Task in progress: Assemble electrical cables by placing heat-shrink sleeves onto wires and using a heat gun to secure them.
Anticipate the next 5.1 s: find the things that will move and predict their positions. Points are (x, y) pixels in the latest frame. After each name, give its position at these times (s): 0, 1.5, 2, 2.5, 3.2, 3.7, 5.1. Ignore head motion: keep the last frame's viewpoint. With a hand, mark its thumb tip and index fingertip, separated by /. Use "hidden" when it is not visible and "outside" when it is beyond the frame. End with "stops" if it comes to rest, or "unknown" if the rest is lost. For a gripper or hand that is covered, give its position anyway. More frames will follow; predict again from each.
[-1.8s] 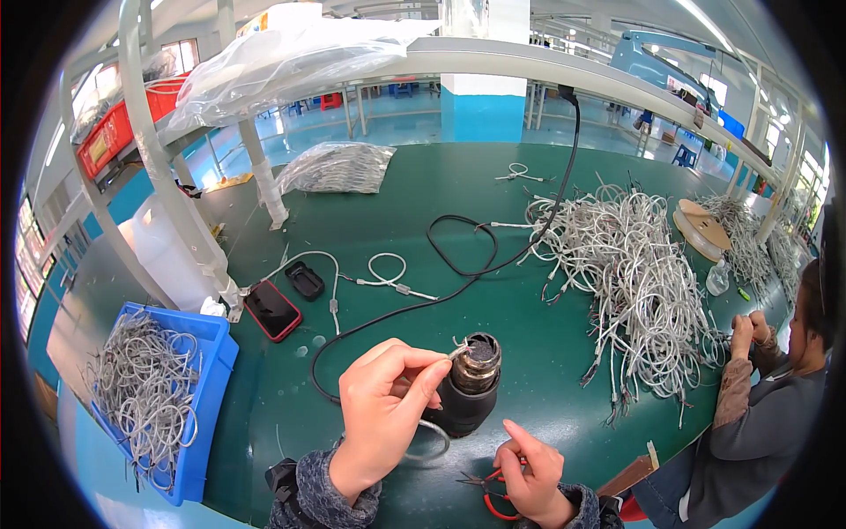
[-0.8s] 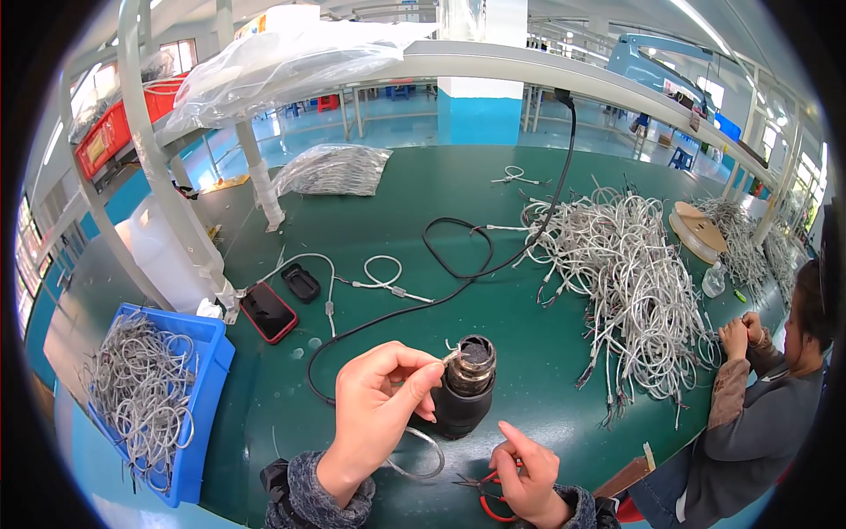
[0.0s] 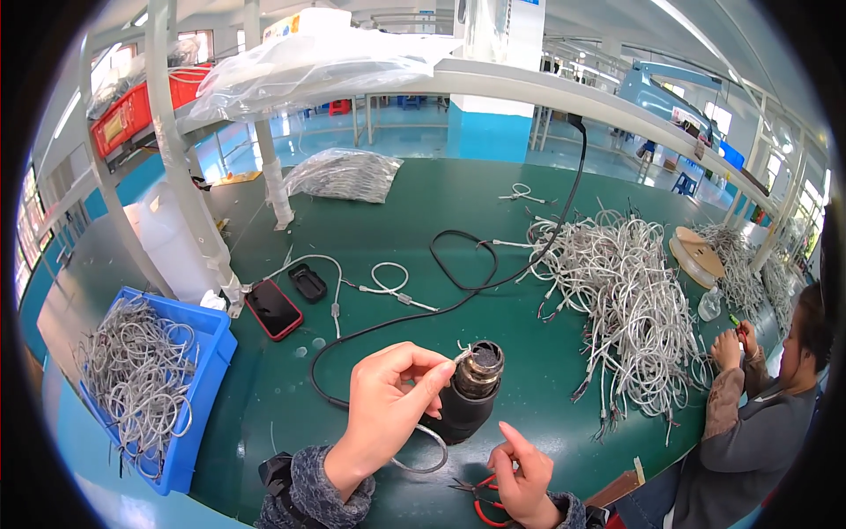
grey looped cable with connector: hidden hidden (630, 335) outside outside outside outside
left hand: (448, 368)/(447, 373) (285, 493)/(289, 484) (330, 503)/(337, 500) outside outside outside outside
right hand: (500, 451)/(503, 423) (592, 362)/(601, 350) (636, 323)/(639, 327) outside outside outside outside

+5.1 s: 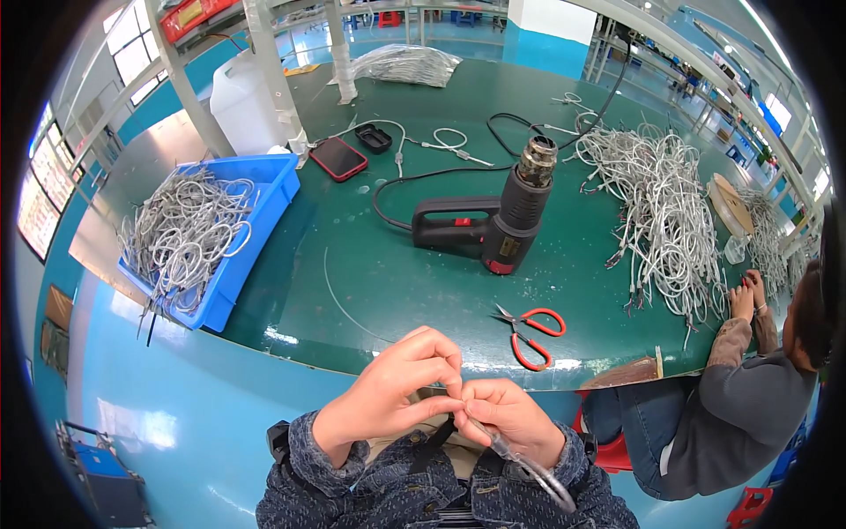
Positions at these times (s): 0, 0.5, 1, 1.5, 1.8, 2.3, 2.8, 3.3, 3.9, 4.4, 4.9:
grey looped cable with connector: (508, 454) (499, 458) (488, 457) (478, 458) (474, 458) (483, 461) (499, 460) (487, 453) (494, 454) (470, 451) (472, 447)
left hand: (459, 408)/(449, 394) (456, 414)/(446, 400) (472, 403)/(459, 391) (469, 407)/(458, 400) (470, 406)/(457, 401) (457, 386)/(458, 383) (459, 389)/(461, 385) (460, 398)/(454, 383) (464, 397)/(458, 390) (435, 389)/(433, 388) (438, 381)/(440, 378)
right hand: (466, 400)/(457, 421) (461, 397)/(454, 417) (481, 385)/(468, 399) (480, 394)/(465, 402) (480, 400)/(465, 405) (479, 391)/(459, 405) (482, 384)/(471, 415) (474, 386)/(456, 402) (476, 386)/(465, 402) (454, 385)/(446, 399) (444, 391)/(440, 400)

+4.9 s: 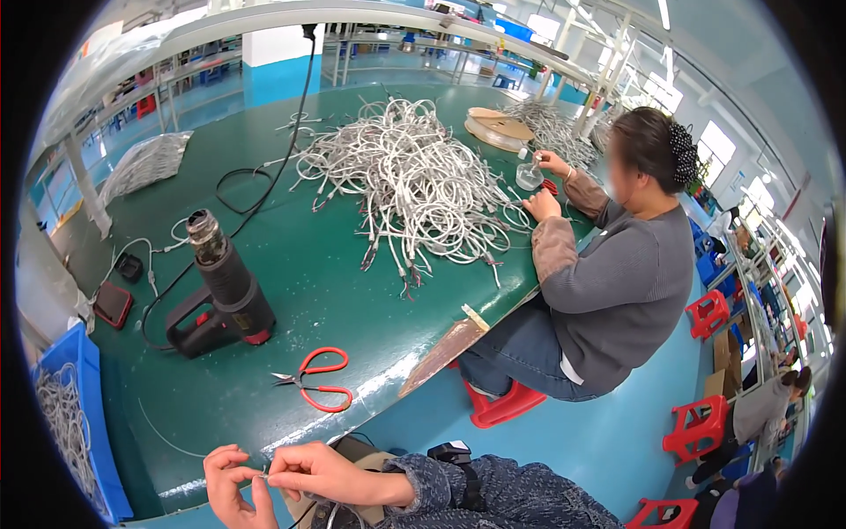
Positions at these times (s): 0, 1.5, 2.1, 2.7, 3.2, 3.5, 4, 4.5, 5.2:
grey looped cable with connector: (333, 509) (336, 502) (330, 500) (331, 499) (329, 504) (328, 509) (314, 497) (335, 502) (338, 510)
left hand: (256, 474)/(255, 472) (272, 474)/(270, 473) (266, 471)/(265, 472) (267, 471)/(267, 473) (267, 467)/(266, 469) (268, 471)/(269, 476) (274, 469)/(282, 475) (283, 455)/(281, 457) (279, 469)/(277, 463)
right hand: (272, 478)/(279, 485) (281, 477)/(286, 478) (278, 478)/(284, 475) (276, 471)/(285, 474) (276, 474)/(282, 476) (282, 476)/(286, 475) (293, 479)/(291, 471) (302, 447)/(296, 462) (297, 462)/(296, 480)

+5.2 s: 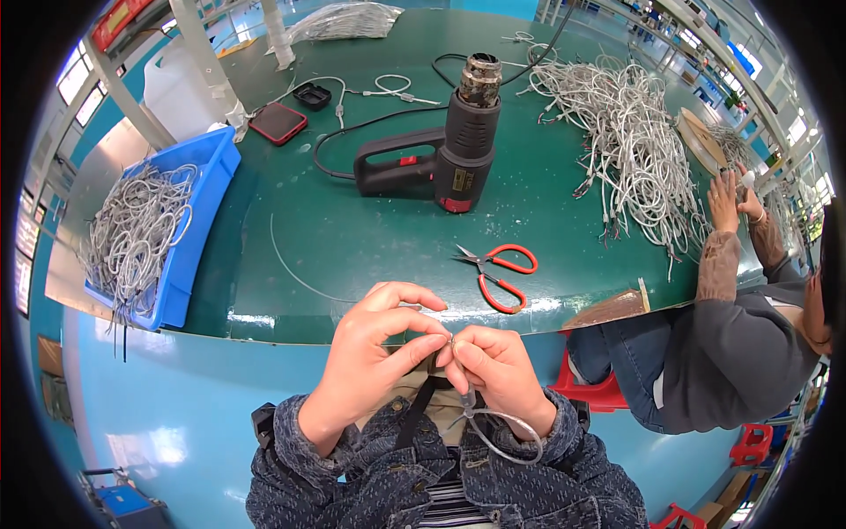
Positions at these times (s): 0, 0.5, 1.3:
left hand: (437, 343)/(439, 335) (436, 353)/(435, 343) (432, 362)/(426, 347)
right hand: (460, 343)/(441, 362) (452, 349)/(438, 361) (450, 352)/(439, 379)

